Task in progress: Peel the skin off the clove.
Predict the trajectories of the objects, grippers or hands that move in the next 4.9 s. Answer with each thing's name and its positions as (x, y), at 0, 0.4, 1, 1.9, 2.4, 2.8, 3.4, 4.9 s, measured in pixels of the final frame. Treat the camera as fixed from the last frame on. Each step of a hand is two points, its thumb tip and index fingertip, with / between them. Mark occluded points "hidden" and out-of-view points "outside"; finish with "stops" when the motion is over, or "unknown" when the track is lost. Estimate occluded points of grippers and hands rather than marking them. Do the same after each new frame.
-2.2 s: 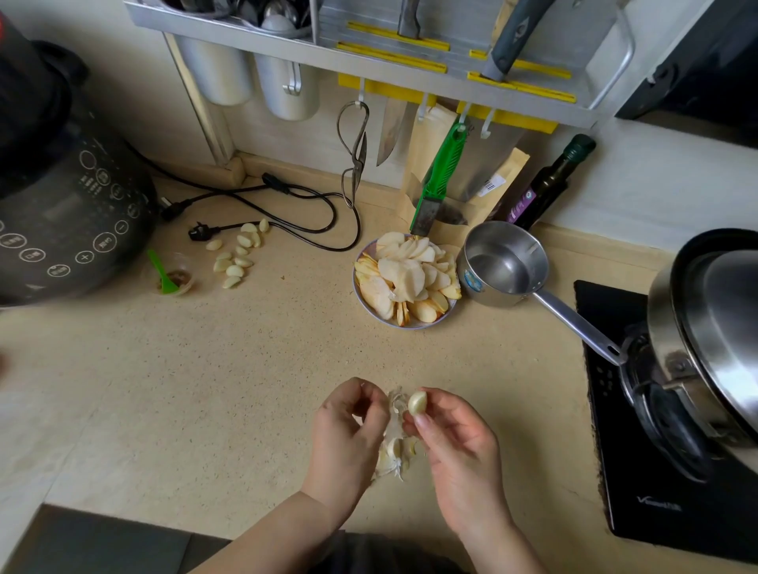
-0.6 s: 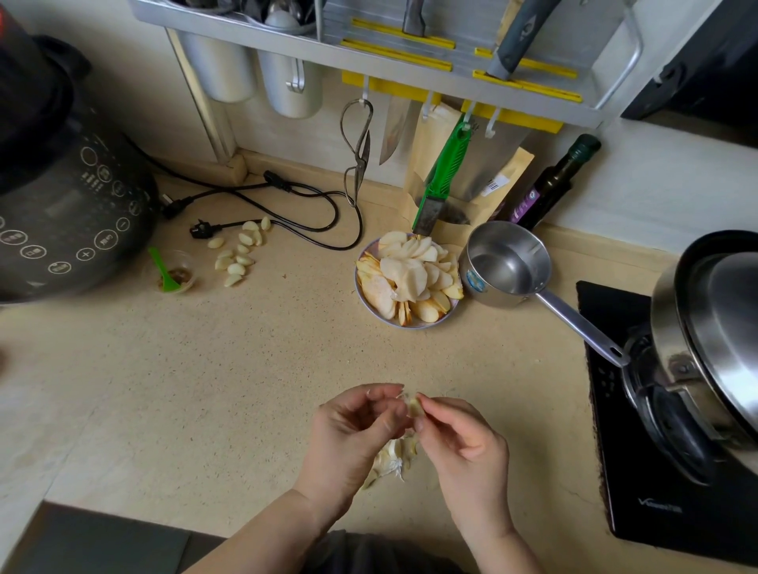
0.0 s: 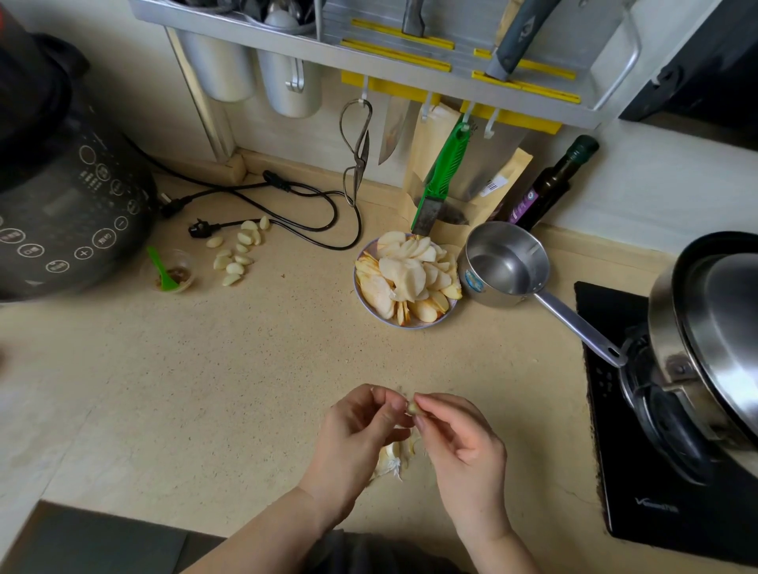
plump garlic clove: (413, 407) (411, 408) (427, 396) (411, 410) stops
left hand: (403, 398)/(409, 408) (397, 398)/(406, 414) (386, 418)/(408, 398) (407, 417)/(415, 408) (406, 416)/(414, 404) (406, 414)/(411, 404) (403, 416)/(412, 405) (399, 414)/(420, 406)
right hand: (416, 419)/(415, 395) (413, 418)/(414, 391) (436, 411)/(425, 388) (423, 419)/(416, 419) (415, 421)/(414, 418) (418, 419)/(412, 420) (417, 418)/(412, 420) (408, 420)/(403, 400)

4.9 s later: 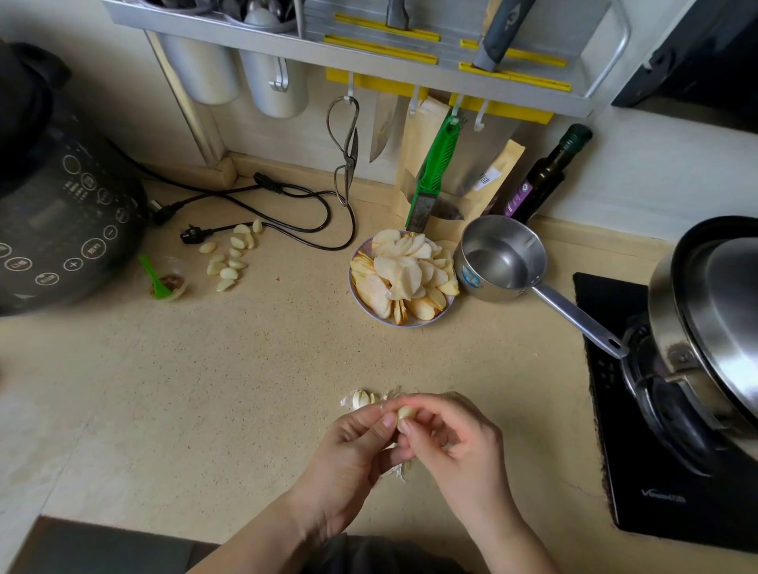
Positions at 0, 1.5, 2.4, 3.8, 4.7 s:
plump garlic clove: (406, 413) (411, 420) (415, 415) (476, 406) (476, 406)
left hand: (398, 416)/(419, 406) (410, 431)/(413, 416) (407, 424)/(407, 410) (394, 432)/(400, 434) (390, 430)/(394, 414)
right hand: (407, 421)/(400, 401) (422, 417)/(424, 429) (421, 421)/(413, 404) (396, 445)/(402, 447) (401, 441)/(398, 441)

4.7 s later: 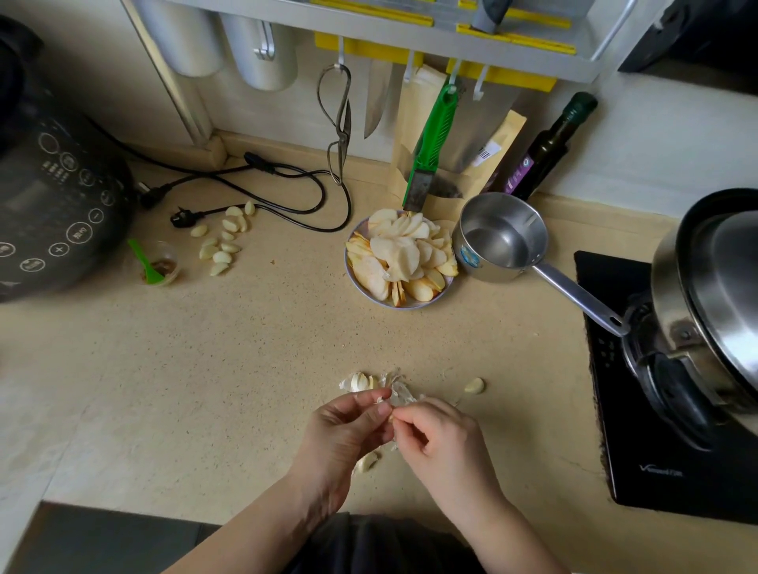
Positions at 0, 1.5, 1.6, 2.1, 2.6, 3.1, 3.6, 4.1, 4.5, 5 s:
right hand: (400, 422)/(397, 422) (394, 412)/(390, 403) (394, 414)/(393, 410) (414, 408)/(416, 410) (413, 405)/(410, 391) (395, 407)/(396, 409) (405, 414)/(409, 425) (403, 410)/(398, 399) (390, 413)/(393, 408) (402, 414)/(402, 421)

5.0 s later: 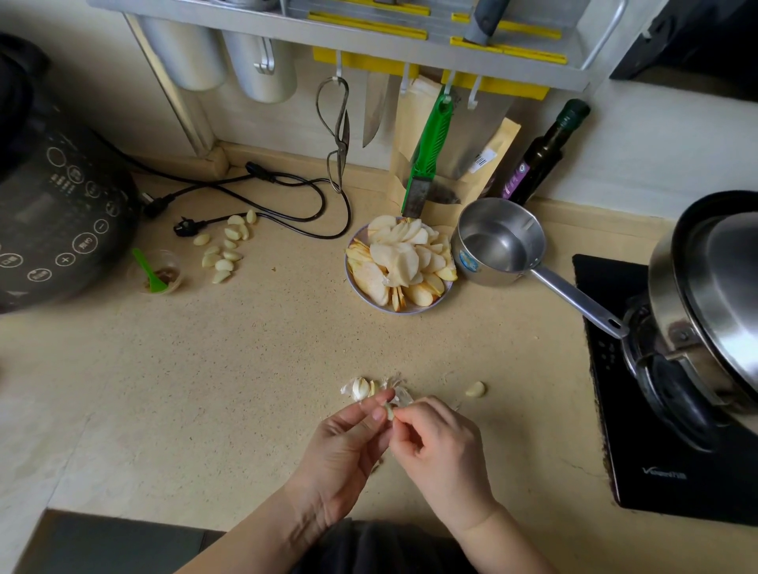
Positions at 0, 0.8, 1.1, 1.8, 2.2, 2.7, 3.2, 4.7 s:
small curved garlic clove: (390, 411) (385, 401) (386, 403) (395, 407) (398, 423) (392, 414) (396, 419) (435, 406)
left hand: (386, 416)/(398, 398) (384, 418)/(394, 397) (384, 418)/(391, 401) (397, 421)/(398, 402) (393, 431)/(407, 412) (390, 427)/(397, 405) (394, 430)/(401, 409) (367, 406)/(371, 401)
right hand: (403, 417)/(403, 424) (424, 407)/(422, 394) (399, 414)/(398, 406) (410, 423)/(412, 428) (426, 403)/(429, 408) (406, 416)/(399, 412) (416, 418)/(422, 426) (438, 410)/(441, 404)

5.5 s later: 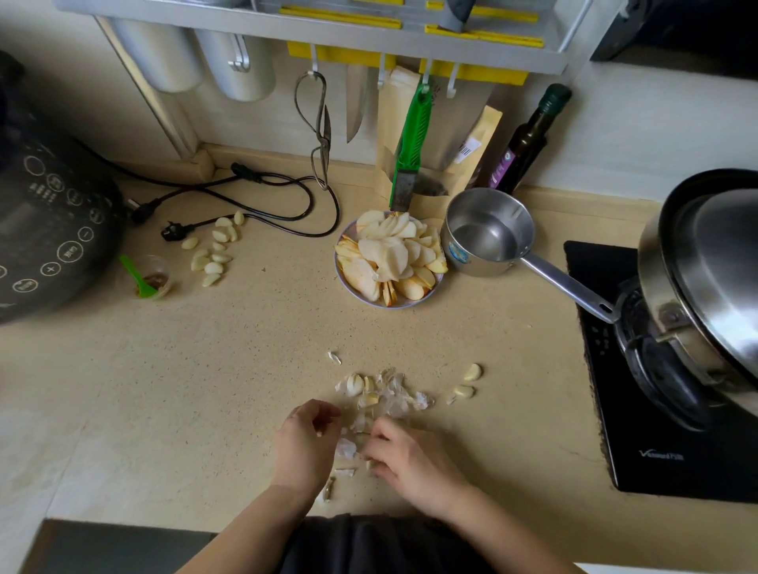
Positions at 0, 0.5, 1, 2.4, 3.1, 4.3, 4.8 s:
pale garlic clove: (371, 463) (379, 403) (430, 387) (383, 386) (388, 387) (395, 383) (392, 389)
left hand: (339, 418)/(342, 412) (387, 415)/(392, 422) (352, 406)/(346, 403) (399, 411)/(409, 367) (394, 406)/(395, 355) (402, 394)/(407, 394) (395, 392)/(399, 383)
right hand: (367, 462)/(363, 453) (394, 412)/(386, 392) (432, 400)/(431, 386) (414, 390)/(407, 389) (405, 399)/(406, 386) (416, 387)/(419, 387) (399, 398)/(403, 391)

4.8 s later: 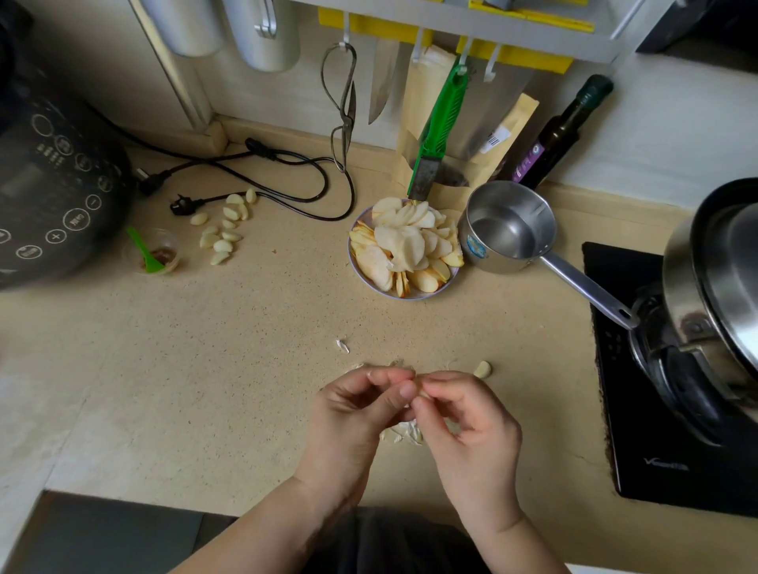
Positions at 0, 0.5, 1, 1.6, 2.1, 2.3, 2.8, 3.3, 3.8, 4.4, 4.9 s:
pale garlic clove: (419, 389) (494, 382) (481, 392) (481, 392) (481, 392) (481, 392) (481, 392) (481, 392) (481, 392) (481, 392) hidden
small yellowish garlic clove: (376, 392) (376, 392) (372, 391) (387, 393) (386, 388) (386, 388) (395, 379) (399, 391) (392, 407) (400, 399) (424, 386)
left hand: (412, 389)/(415, 380) (326, 394)/(334, 386) (322, 394)/(331, 389) (383, 384)/(396, 376) (383, 383)/(386, 370) (382, 385)/(385, 373) (395, 387)/(397, 377) (393, 381)/(399, 414) (375, 385)/(384, 449) (386, 373)/(388, 441) (390, 389)/(399, 385)
right hand: (414, 394)/(420, 388) (500, 386)/(500, 376) (387, 405)/(367, 384) (399, 400)/(393, 378) (399, 395)/(392, 388) (399, 397)/(397, 400) (396, 381)/(401, 405) (406, 383)/(412, 401) (405, 389)/(399, 410) (407, 383)/(377, 401) (416, 389)/(419, 375)

